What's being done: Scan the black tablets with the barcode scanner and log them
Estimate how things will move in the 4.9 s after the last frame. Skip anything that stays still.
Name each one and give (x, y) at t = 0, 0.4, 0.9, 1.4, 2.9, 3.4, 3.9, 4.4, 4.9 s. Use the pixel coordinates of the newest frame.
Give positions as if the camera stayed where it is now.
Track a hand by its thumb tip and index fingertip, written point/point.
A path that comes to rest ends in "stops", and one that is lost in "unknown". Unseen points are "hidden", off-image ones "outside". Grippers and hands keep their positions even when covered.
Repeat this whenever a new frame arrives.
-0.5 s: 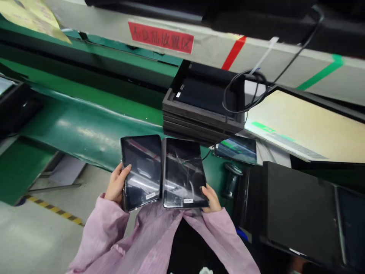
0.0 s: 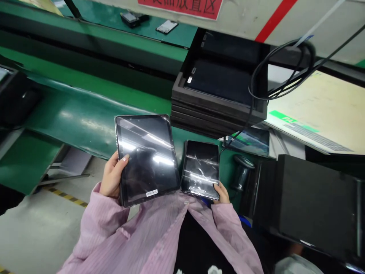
black tablet with barcode label: (147, 158) (151, 157) (156, 155) (155, 156) (154, 158) (160, 157) (165, 159) stops
black tablet with barcode label: (201, 170) (196, 164) stops
handheld barcode scanner: (241, 172) (241, 172) (242, 166) (211, 201) (204, 197) (203, 193) (205, 194) stops
left hand: (130, 155)/(130, 150) (139, 152)/(137, 148) (153, 152)/(145, 147) (155, 154)/(143, 146) (156, 153)/(142, 147) (166, 155)/(148, 148) (170, 156)/(153, 149) stops
right hand: (214, 184)/(211, 178) (211, 177)/(211, 173) (236, 169)/(242, 169) (209, 207)/(211, 204) (203, 206)/(207, 198) (201, 204)/(205, 198) (204, 205)/(208, 198) (203, 206)/(208, 201) unknown

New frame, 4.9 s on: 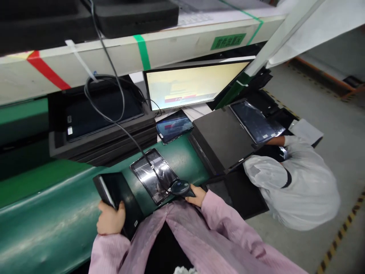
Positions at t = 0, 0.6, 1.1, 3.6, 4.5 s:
black tablet with barcode label: (119, 204) (118, 203) (118, 203) (123, 203) (136, 185)
handheld barcode scanner: (180, 191) (179, 190) (180, 189) (193, 173) (185, 195)
left hand: (122, 199)/(102, 205) (120, 199)/(103, 206) (120, 199)/(103, 204) (121, 201)/(107, 204) (137, 192)/(126, 190)

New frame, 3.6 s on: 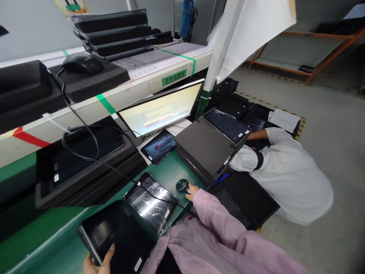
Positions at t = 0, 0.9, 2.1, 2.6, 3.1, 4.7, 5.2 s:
black tablet with barcode label: (117, 240) (127, 215) (144, 213) (140, 209) (130, 210) hidden hidden
handheld barcode scanner: (184, 187) (177, 208) (186, 197) (186, 196) (186, 196) (172, 173) (172, 173)
black computer mouse: (83, 64) (83, 64) (83, 64) hidden hidden (78, 58) (92, 60)
left hand: (113, 239)/(100, 246) (127, 222)/(117, 223) (137, 215)/(132, 214) (131, 216)/(125, 214) (122, 218)/(115, 216) unknown
right hand: (186, 196)/(187, 188) (183, 221)/(181, 214) (188, 206)/(187, 199) (187, 206)/(186, 199) (186, 205)/(185, 198) (70, 62)/(54, 41) (82, 65)/(73, 52)

